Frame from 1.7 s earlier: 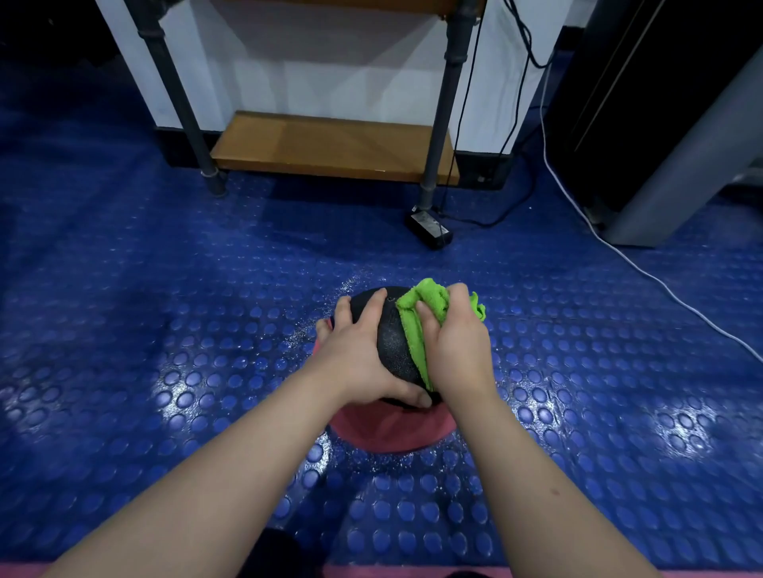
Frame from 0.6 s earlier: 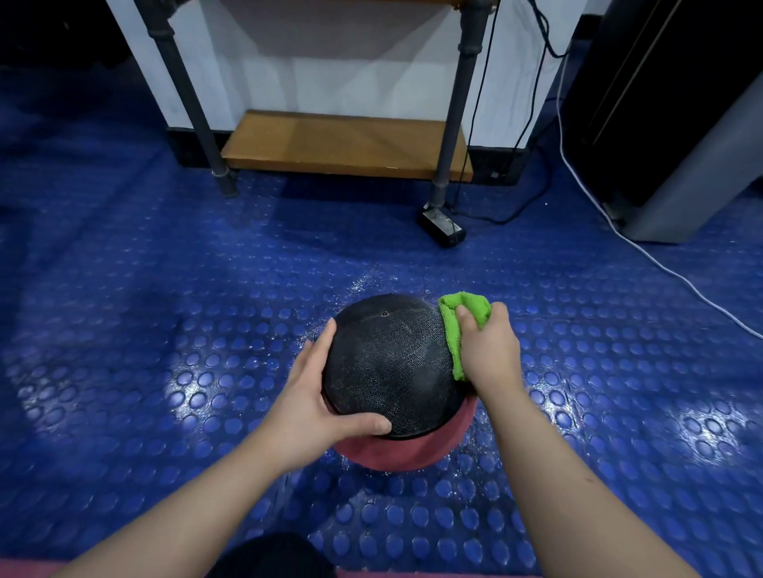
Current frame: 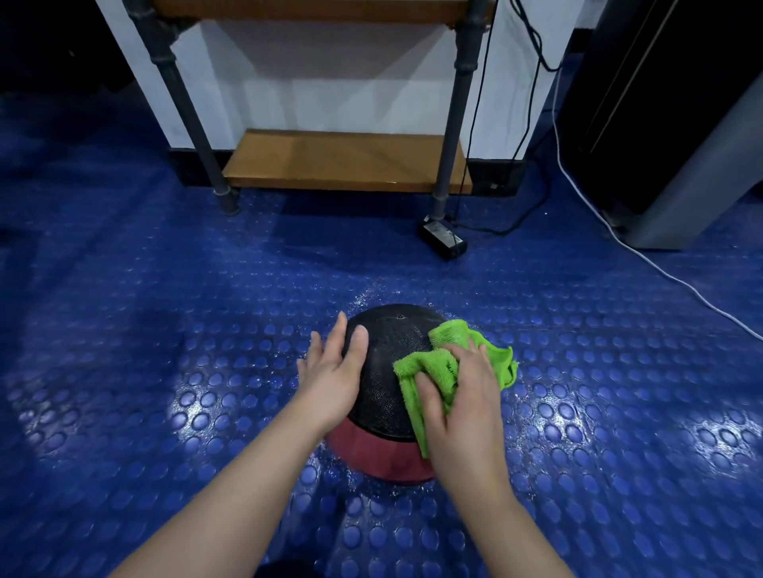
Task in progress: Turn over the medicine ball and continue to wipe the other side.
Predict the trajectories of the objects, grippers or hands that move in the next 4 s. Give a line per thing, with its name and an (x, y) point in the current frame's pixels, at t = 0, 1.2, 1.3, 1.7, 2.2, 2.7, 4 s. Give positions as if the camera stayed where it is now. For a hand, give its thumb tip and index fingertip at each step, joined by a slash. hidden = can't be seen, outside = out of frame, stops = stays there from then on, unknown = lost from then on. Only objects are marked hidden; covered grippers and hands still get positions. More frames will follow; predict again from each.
red and black medicine ball: (403, 393) (415, 380) (410, 383) (381, 402) (411, 391) (404, 387) (402, 391)
green cloth: (447, 364) (483, 355) (489, 344) (465, 358) (483, 370) (465, 364) (437, 344)
left hand: (370, 324)/(349, 307) (386, 303)/(385, 290) (376, 310)/(378, 295) (332, 349)/(349, 365) (358, 339)/(364, 323) (378, 333)/(361, 310) (376, 334)/(374, 310)
right hand: (422, 373)/(436, 347) (487, 344)/(493, 349) (487, 335)/(489, 342) (459, 342)/(455, 344) (485, 358)/(491, 358) (474, 350)/(481, 347) (403, 359)/(418, 326)

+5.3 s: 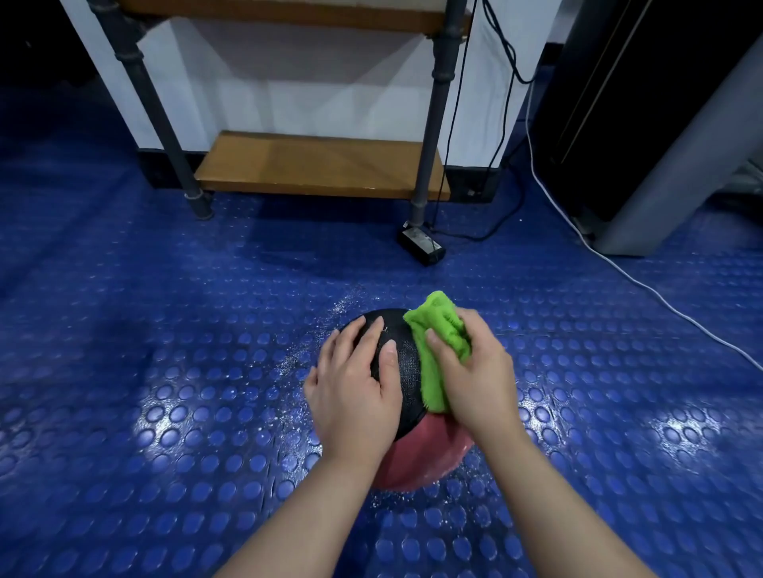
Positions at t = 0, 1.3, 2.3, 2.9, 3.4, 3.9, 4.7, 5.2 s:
red and black medicine ball: (396, 399) (398, 394) (375, 408) (369, 416) (391, 402) (387, 409) (393, 410) (400, 410)
green cloth: (434, 336) (418, 324) (473, 369) (454, 372) (464, 362) (408, 335) (403, 327) (420, 328)
left hand: (388, 341)/(381, 320) (387, 340)/(387, 316) (318, 376)/(327, 345) (309, 367)/(311, 354) (335, 329)/(335, 320) (338, 337)/(344, 320) (349, 345)/(354, 320) (363, 339)/(365, 318)
right hand: (426, 334)/(433, 323) (415, 311)/(434, 316) (485, 342)/(461, 344) (465, 352)/(448, 345) (479, 340)/(461, 336) (413, 306)/(412, 313) (395, 308)/(404, 310) (409, 302)/(423, 311)

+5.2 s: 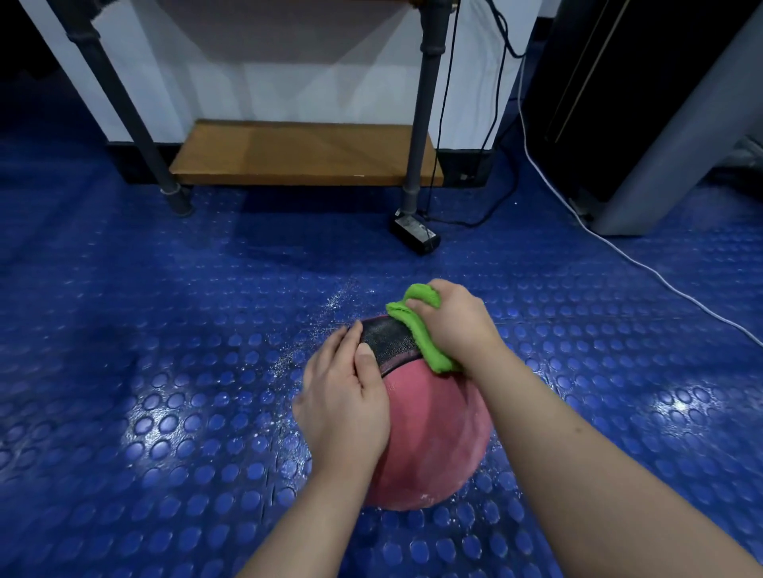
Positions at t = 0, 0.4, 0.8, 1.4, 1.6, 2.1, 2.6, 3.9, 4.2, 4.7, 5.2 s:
green cloth: (420, 323) (358, 311) (409, 312) (400, 345) (383, 327) (465, 333) (404, 342) (392, 325) (411, 359) (417, 335) (472, 349)
left hand: (359, 340)/(360, 315) (343, 336)/(348, 316) (368, 348)/(368, 318) (456, 420)/(371, 311) (453, 413)/(380, 321) (452, 416)/(370, 310) (458, 432)/(375, 312) (450, 409)/(382, 324) (428, 407)/(370, 315) (439, 399)/(371, 311) (431, 410)/(365, 323)
right hand: (406, 296)/(421, 305) (343, 309)/(356, 301) (399, 293)/(414, 299) (388, 349)/(386, 310) (382, 301)/(391, 301) (475, 301)/(463, 272) (407, 331)/(398, 318) (387, 311)/(410, 333) (401, 369)/(400, 330) (419, 324)/(426, 348) (471, 325)/(475, 359)

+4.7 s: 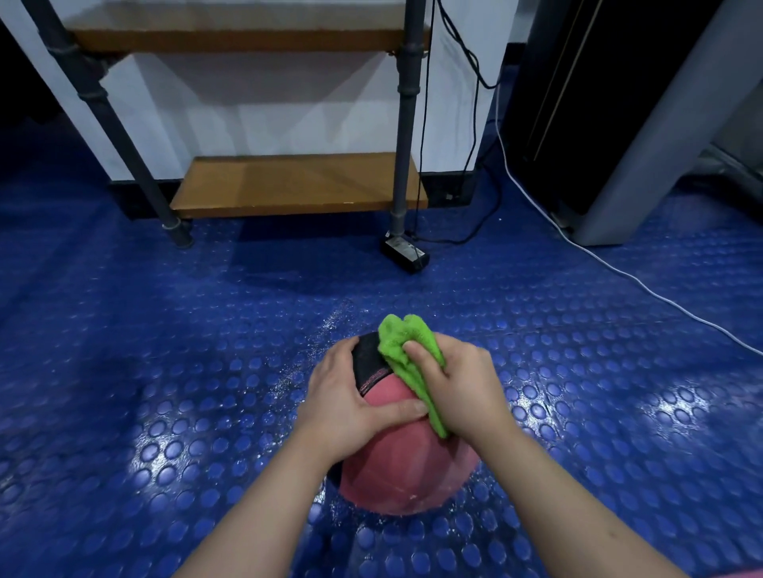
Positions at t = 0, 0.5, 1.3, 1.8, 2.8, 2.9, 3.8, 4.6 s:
red and black medicine ball: (398, 421) (396, 425) (378, 428) (368, 425) (376, 431) (391, 430) (388, 432) (396, 431)
green cloth: (405, 352) (460, 362) (431, 352) (423, 371) (462, 384) (474, 380) (391, 355) (410, 366)
left hand: (427, 410)/(363, 331) (421, 421)/(358, 342) (410, 459)/(351, 338) (401, 432)/(336, 330) (327, 388)/(321, 379) (335, 392)/(333, 380) (367, 355)/(377, 337) (379, 353)/(385, 333)
right hand: (406, 341)/(414, 363) (457, 340)/(463, 371) (420, 334)/(426, 358) (421, 361)/(416, 373) (460, 367)/(442, 374) (472, 363)/(456, 374) (390, 332)/(397, 347) (408, 354)/(409, 354)

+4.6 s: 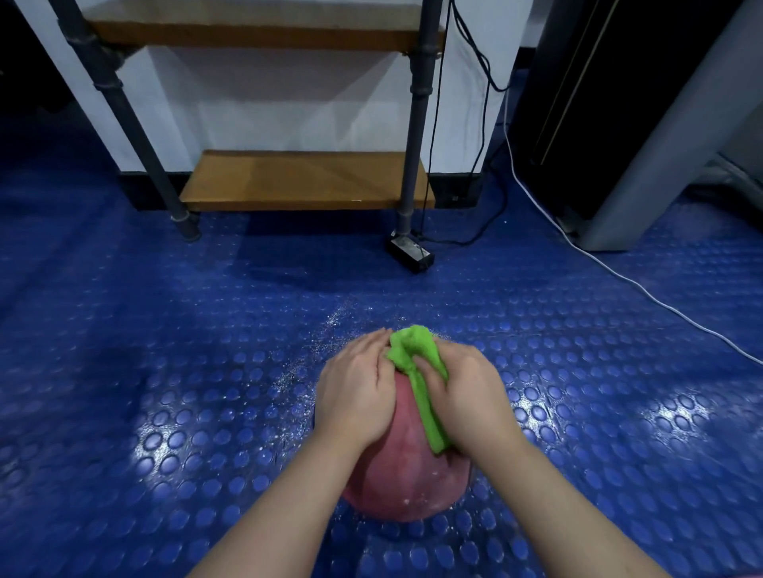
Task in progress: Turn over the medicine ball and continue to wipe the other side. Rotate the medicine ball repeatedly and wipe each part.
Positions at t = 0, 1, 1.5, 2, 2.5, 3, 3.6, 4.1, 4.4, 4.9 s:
red and black medicine ball: (399, 428) (405, 424) (407, 428) (400, 426) (401, 423) (407, 419) (405, 420) (402, 426) (409, 421) (416, 419)
green cloth: (416, 364) (438, 336) (428, 338) (416, 334) (413, 336) (446, 311) (477, 375) (478, 380) (473, 364) (414, 354)
left hand: (385, 349)/(391, 330) (387, 343)/(393, 324) (388, 350)/(386, 328) (380, 355)/(380, 329) (378, 343)/(377, 324) (375, 352)/(368, 333) (372, 388)/(321, 377) (350, 407)/(348, 396) (340, 401)/(374, 413) (376, 372)/(374, 338)
right hand: (414, 352)/(415, 352) (442, 307)/(447, 337) (425, 318)/(434, 341) (407, 323)/(409, 328) (402, 329)/(406, 337) (443, 290)/(431, 303) (478, 349)/(459, 358) (475, 353)/(455, 367) (468, 337)/(454, 356) (430, 343)/(416, 324)

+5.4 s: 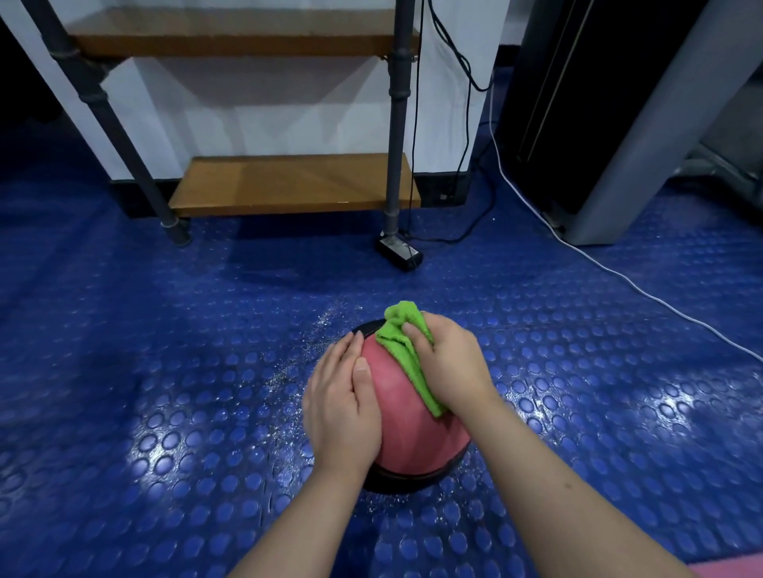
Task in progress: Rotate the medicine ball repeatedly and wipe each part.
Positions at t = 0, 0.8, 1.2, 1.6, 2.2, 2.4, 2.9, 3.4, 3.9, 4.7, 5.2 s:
red and black medicine ball: (395, 405) (394, 400) (394, 405) (392, 400) (389, 401) (389, 398) (395, 400) (384, 413) (366, 414) (368, 415) (381, 411)
green cloth: (404, 341) (407, 359) (446, 406) (392, 348) (370, 337) (386, 331) (436, 334) (448, 362) (439, 367) (449, 387) (449, 379)
left hand: (357, 359)/(359, 331) (355, 344)/(362, 322) (360, 349)/(368, 326) (354, 343)/(365, 318) (334, 349)/(346, 327) (345, 341)/(355, 320) (369, 351)/(361, 328) (335, 378)/(335, 349) (297, 382)/(305, 353) (291, 368)/(333, 381) (317, 348)/(313, 337)
right hand: (408, 323)/(411, 337) (412, 364)/(401, 339) (462, 422)/(441, 373) (384, 356)/(391, 325) (360, 353)/(365, 326) (385, 320)/(395, 336) (432, 313)/(433, 334) (443, 334)/(445, 360) (430, 341)/(429, 368) (439, 357)/(429, 373) (449, 348)/(449, 374)

